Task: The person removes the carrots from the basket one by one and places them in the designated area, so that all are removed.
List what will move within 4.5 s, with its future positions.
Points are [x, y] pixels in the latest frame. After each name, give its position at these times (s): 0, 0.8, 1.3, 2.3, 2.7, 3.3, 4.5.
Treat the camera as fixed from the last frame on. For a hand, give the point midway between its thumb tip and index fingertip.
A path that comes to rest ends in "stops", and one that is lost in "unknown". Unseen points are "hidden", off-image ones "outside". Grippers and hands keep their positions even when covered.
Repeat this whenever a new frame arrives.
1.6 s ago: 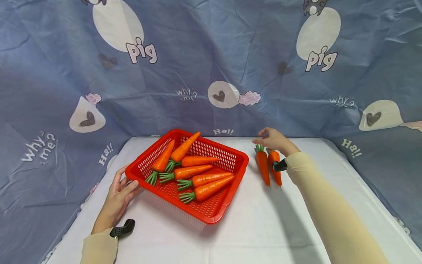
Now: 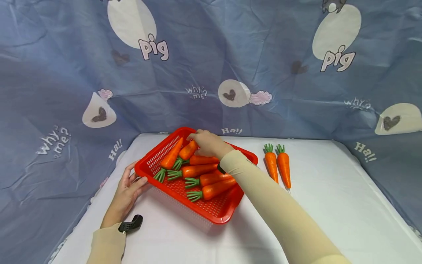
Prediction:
orange carrot with green top: [190, 149] [190, 152] [193, 153] [201, 151] [206, 146] [214, 143] [235, 137]
right hand: [187, 148] [186, 148] [189, 148] [197, 145] [202, 143] [210, 142] [230, 137]

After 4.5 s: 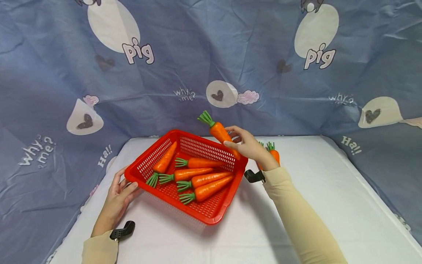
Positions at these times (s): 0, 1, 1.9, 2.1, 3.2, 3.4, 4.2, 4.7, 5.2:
orange carrot with green top: [224, 137] [238, 139] [257, 141] [261, 143] [275, 151] [277, 152] [281, 154] [284, 158] [286, 161]
right hand: [219, 137] [234, 137] [252, 141] [257, 143] [270, 149] [273, 150] [278, 153] [281, 156] [283, 161]

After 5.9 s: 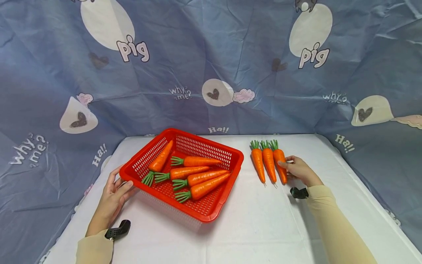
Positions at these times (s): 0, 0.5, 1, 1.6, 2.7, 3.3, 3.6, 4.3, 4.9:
right hand: [276, 162] [276, 163] [276, 163] [277, 162] [274, 142] [256, 133] [246, 131] [220, 133] [203, 141]

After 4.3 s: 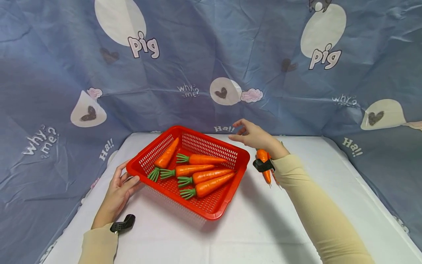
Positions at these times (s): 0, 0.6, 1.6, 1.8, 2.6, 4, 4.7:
right hand: [227, 132] [209, 140] [197, 152] [195, 154] [194, 160] stops

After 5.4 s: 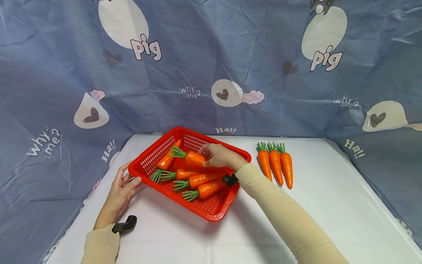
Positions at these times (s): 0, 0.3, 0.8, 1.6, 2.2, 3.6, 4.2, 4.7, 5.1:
orange carrot with green top: [199, 161] [200, 159] [203, 158] [212, 152] [220, 147] [259, 146] [271, 148] [281, 150] [291, 153]
right hand: [197, 161] [198, 159] [201, 159] [211, 154] [218, 148] [254, 146] [268, 147] [279, 150] [289, 152]

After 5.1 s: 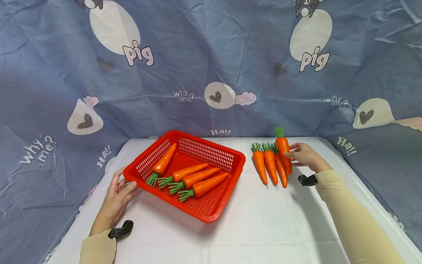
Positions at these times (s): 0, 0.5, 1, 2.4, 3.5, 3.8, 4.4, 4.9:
orange carrot with green top: [284, 152] [290, 156] [292, 161] [292, 166] [290, 166] [290, 165] [290, 161] [290, 161]
right hand: [282, 151] [289, 156] [290, 161] [291, 166] [290, 164] [291, 163] [288, 151] [263, 139]

